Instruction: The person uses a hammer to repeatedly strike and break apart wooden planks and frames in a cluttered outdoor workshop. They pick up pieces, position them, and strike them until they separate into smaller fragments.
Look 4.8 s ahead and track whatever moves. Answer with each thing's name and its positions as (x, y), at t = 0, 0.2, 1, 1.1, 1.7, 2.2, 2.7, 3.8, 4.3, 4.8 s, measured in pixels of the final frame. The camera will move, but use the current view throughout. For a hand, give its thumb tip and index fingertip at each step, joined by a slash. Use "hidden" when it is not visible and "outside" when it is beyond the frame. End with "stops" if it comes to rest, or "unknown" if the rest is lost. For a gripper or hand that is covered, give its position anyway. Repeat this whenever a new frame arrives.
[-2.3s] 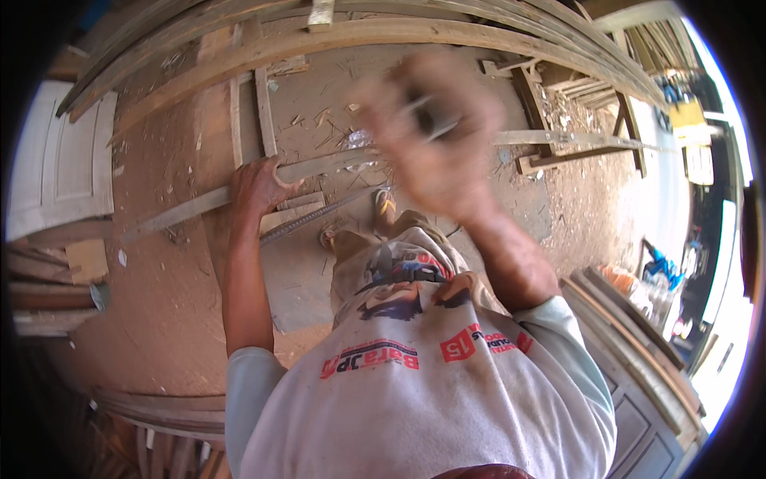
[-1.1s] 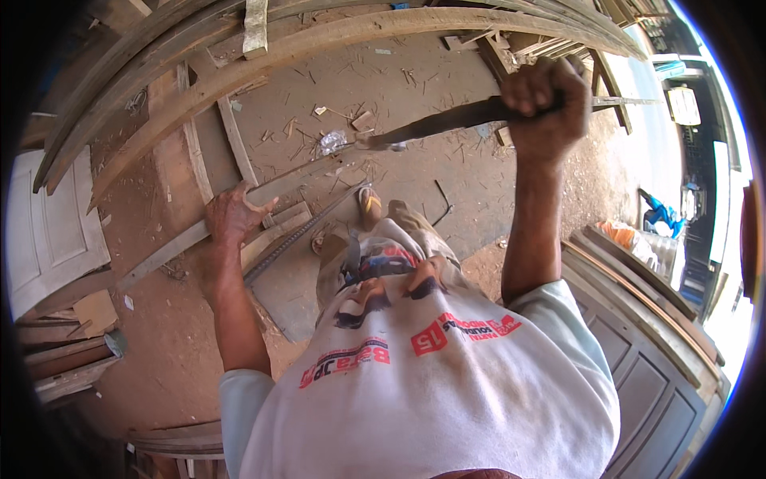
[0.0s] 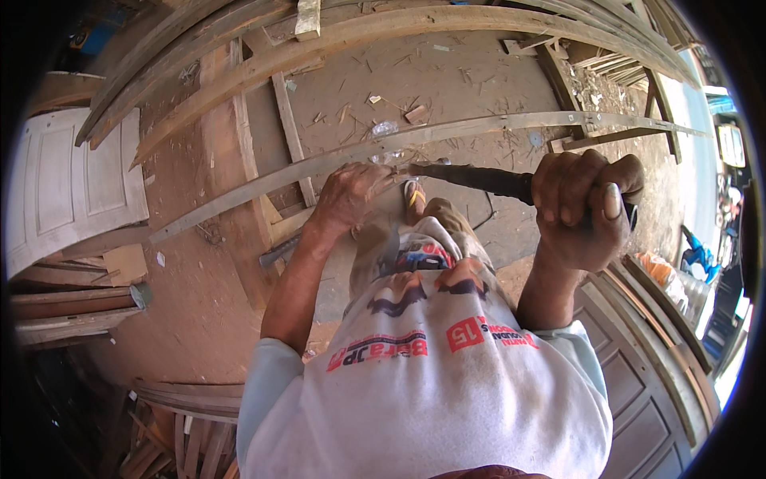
claw hammer with black wrapped pipe handle: (488, 180) (473, 179) (318, 168) (403, 168) (507, 123) (415, 126) (369, 113) (471, 142) (367, 128) (426, 100)
long thin gray wooden plank with nails: (431, 133) (431, 133) (460, 128) (445, 129) (486, 127) (418, 141) (416, 138) (410, 136) (389, 141) (406, 136)
left hand: (387, 185)/(386, 166) (371, 182)/(366, 144) (323, 170)/(304, 154) (330, 175)/(310, 155) (328, 175)/(309, 150) (329, 177)/(309, 155) (330, 177)/(310, 156) (330, 173)/(307, 153) stops
right hand: (616, 201)/(601, 196) (558, 167)/(553, 174) (278, 163)/(307, 159) (370, 199)/(396, 203) (582, 55)/(567, 77) (465, 31)/(472, 66) (371, 14)/(396, 43) (578, 78)/(559, 101) (331, 39)/(369, 56) outside/(468, 8)

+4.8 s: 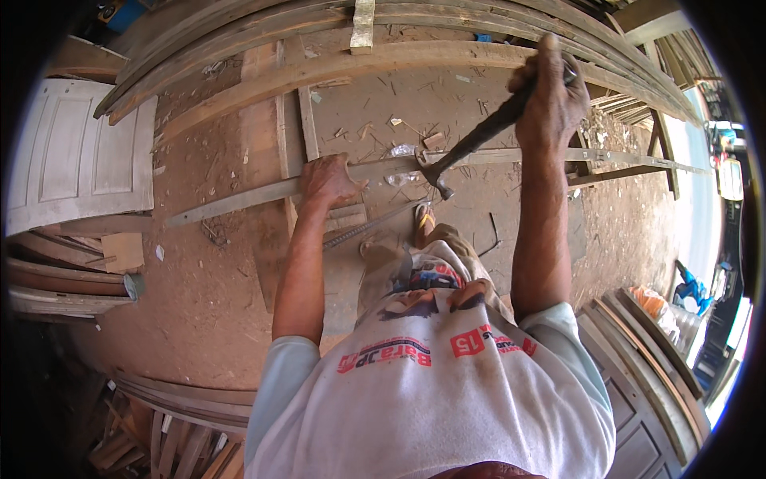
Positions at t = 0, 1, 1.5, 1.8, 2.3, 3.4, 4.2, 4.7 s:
claw hammer with black wrapped pipe handle: (485, 131) (483, 167) (468, 169) (490, 145) (579, 146) (435, 215) (495, 166) (466, 165)
long thin gray wooden plank with nails: (443, 159) (457, 155) (444, 160) (458, 155) (441, 154) (431, 148) (452, 149) (435, 154)
left hand: (365, 184)/(343, 161) (366, 184)/(347, 162) (365, 185)/(347, 166) (368, 180)/(352, 161) (361, 180)/(348, 158) (362, 191)/(351, 175) (358, 181)/(352, 165) (363, 186)/(354, 164)
right hand: (540, 42)/(528, 57) (540, 140)/(524, 153) (570, 133)/(547, 136) (560, 96)/(545, 113) (695, 175)/(676, 184) (409, 317)/(421, 312) (599, 110)/(572, 131) (545, 124)/(531, 147)

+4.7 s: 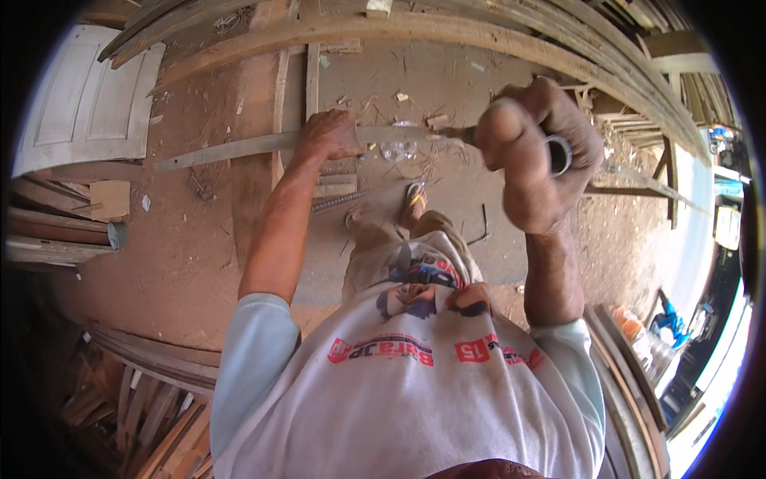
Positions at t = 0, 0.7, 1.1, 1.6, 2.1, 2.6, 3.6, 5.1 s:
claw hammer with black wrapped pipe handle: (472, 137) (575, 220) (566, 266) (580, 279) (603, 268) (584, 295) (568, 238) (515, 108)
long thin gray wooden plank with nails: (437, 135) (453, 141) (466, 133) (486, 121) (486, 121) (496, 129) (455, 146) (480, 152)
left hand: (357, 152)/(352, 128) (354, 148)/(343, 124) (374, 142)/(369, 105) (466, 234)/(472, 221) (493, 182)/(501, 152) (487, 156)/(481, 127) (389, 159)/(382, 137) (402, 158)/(393, 133)
right hand: (566, 108)/(546, 131) (634, 223)/(622, 234) (614, 255)/(596, 267) (626, 277)/(609, 288) (604, 251)/(593, 262) (612, 286)/(601, 299) (626, 229)/(607, 248) (582, 41)/(573, 49)

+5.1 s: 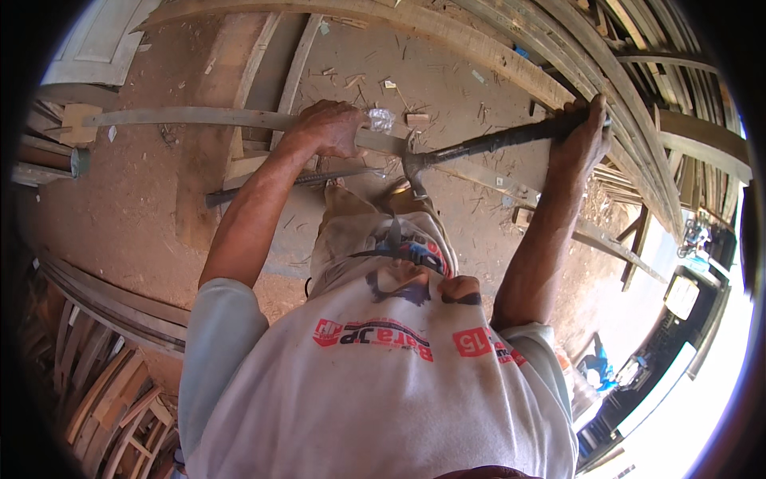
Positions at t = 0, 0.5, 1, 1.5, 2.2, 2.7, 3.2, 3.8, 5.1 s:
claw hammer with black wrapped pipe handle: (497, 140) (460, 101) (484, 154) (470, 158) (554, 294) (588, 297) (630, 300) (601, 255) (600, 218)
long thin gray wooden plank with nails: (449, 164) (431, 156) (459, 160) (460, 160) (463, 159) (520, 182) (520, 182) (494, 174) (460, 148)
left hand: (360, 158)/(359, 128) (357, 157)/(353, 127) (361, 156)/(357, 131) (368, 146)/(359, 124) (364, 145)/(371, 114) (478, 227)/(480, 219) (473, 206)/(499, 166) (455, 177)/(458, 148) (349, 139)/(335, 95)
right hand: (600, 98)/(586, 102) (461, 60)/(459, 91) (603, 126)/(586, 154) (542, 107)/(542, 144) (623, 353)/(609, 351) (620, 326)/(609, 319) (641, 323)/(631, 313) (644, 304)/(635, 291) (663, 239)/(644, 217)

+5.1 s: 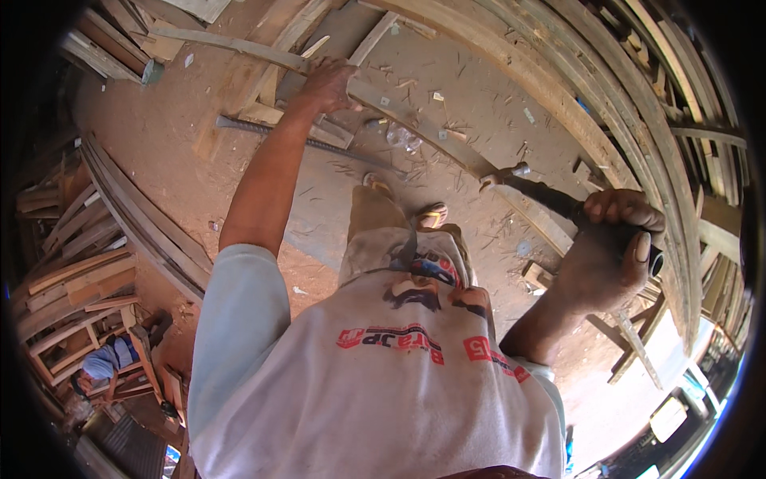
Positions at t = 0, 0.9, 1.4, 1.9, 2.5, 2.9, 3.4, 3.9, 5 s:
claw hammer with black wrapped pipe handle: (553, 200) (416, 103) (445, 99) (418, 92) (372, 65) (381, 51) (392, 84) (308, 48) (560, 104)
long thin gray wooden plank with nails: (457, 148) (467, 152) (462, 154) (467, 153) (470, 153) (458, 149) (475, 157) (471, 154) (486, 180)
left hand: (353, 109)/(354, 69) (362, 113)/(362, 73) (355, 110)/(352, 72) (358, 108)/(359, 77) (361, 108)/(364, 78) (347, 99)/(319, 71) (319, 50)/(318, 63) (323, 57)/(313, 66) (476, 147)/(466, 136)
right hand: (651, 248)/(627, 220) (605, 148)/(524, 130) (627, 110)/(552, 103) (588, 70)/(531, 79) outside outside outside/(482, 40) outside unknown

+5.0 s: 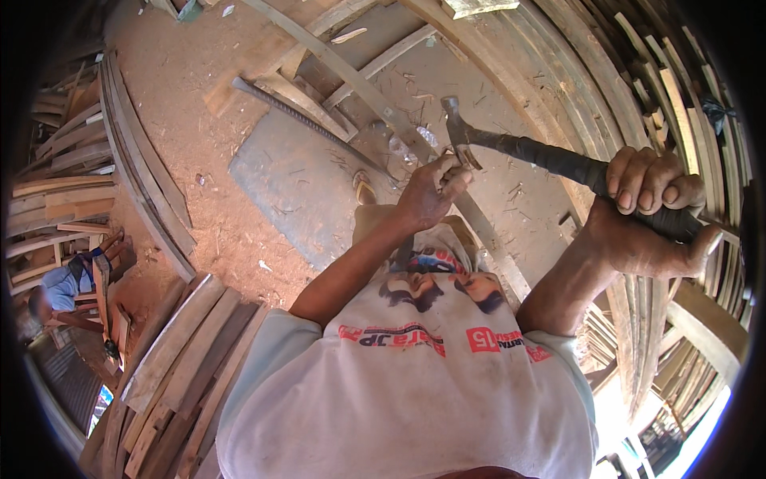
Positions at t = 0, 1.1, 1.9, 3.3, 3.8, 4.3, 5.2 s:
claw hammer with black wrapped pipe handle: (557, 160) (485, 127) (534, 189) (412, 88) (411, 70) (359, 68) (488, 105)
long thin gray wooden plank with nails: (473, 216) (473, 216) (473, 216) (449, 181) (444, 172) (451, 172) (452, 175)
left hand: (468, 178)/(462, 165) (446, 163)/(455, 159) (384, 185)/(386, 195) (348, 53)/(339, 59) (344, 43)/(349, 51) (339, 34)/(333, 47) (326, 41)/(334, 48)
right hand: (720, 243)/(672, 205) (704, 228)/(633, 172) (669, 239)/(619, 211) (551, 15)/(493, 50) (556, 47)/(489, 65) outside/(439, 57) (688, 66)/(614, 78)

